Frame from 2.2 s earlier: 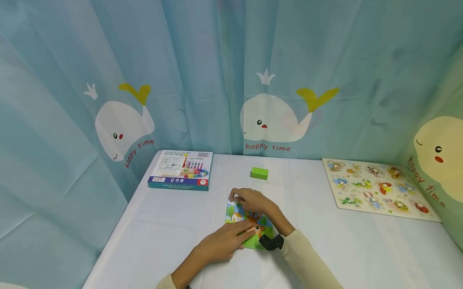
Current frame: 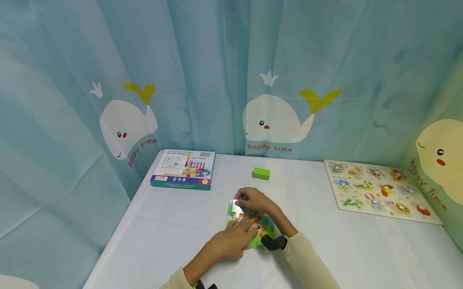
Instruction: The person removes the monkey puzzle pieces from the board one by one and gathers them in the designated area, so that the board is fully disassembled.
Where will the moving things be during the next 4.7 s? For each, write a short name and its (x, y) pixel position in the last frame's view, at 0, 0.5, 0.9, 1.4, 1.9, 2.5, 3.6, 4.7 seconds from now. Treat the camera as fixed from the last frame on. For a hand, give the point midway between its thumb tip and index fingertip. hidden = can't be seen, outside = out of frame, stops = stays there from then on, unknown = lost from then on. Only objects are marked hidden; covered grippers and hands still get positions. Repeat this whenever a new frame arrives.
puzzle piece with cloud and tree: (237, 206) (236, 205) (236, 205) (236, 204) (238, 203) (244, 198) (290, 207) (287, 210)
right hand: (244, 203) (243, 203) (243, 204) (241, 201) (244, 198) (250, 193) (299, 202) (297, 206)

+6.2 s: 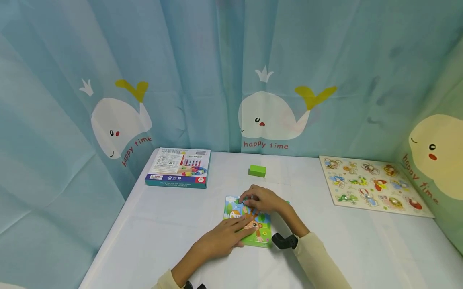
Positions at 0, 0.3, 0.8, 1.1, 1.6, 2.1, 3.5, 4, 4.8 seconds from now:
puzzle piece with monkey tail: (247, 206) (247, 206) (247, 206) (247, 206) (247, 205) (246, 204) (260, 195) (297, 195) (303, 207)
right hand: (251, 203) (251, 204) (251, 203) (251, 203) (253, 204) (252, 204) (271, 189) (307, 190) (315, 203)

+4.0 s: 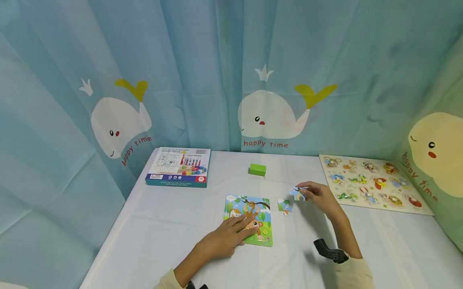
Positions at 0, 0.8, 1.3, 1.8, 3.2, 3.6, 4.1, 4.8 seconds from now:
puzzle piece with monkey tail: (297, 193) (304, 206) (304, 206) stops
right hand: (307, 189) (315, 201) (315, 202) (316, 199) (264, 209) stops

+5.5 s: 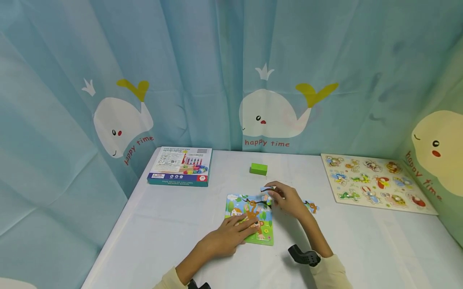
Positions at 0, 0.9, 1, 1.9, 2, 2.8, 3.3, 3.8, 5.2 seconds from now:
puzzle piece with branch tip: (268, 193) (332, 204) (334, 206) (331, 209) stops
right hand: (276, 191) (344, 199) (346, 201) (344, 207) (344, 207) (330, 197) (273, 198) (249, 205) (249, 207)

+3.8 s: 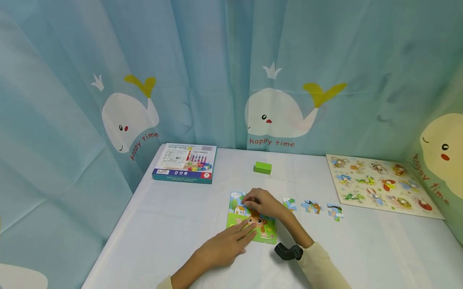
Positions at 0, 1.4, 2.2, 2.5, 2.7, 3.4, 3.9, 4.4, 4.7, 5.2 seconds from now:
puzzle piece with house: (238, 213) (239, 212) (239, 212) (240, 210) (242, 207) (275, 198) (292, 224) stops
right hand: (253, 203) (253, 206) (252, 208) (253, 207) (255, 204) (287, 194) (304, 218) stops

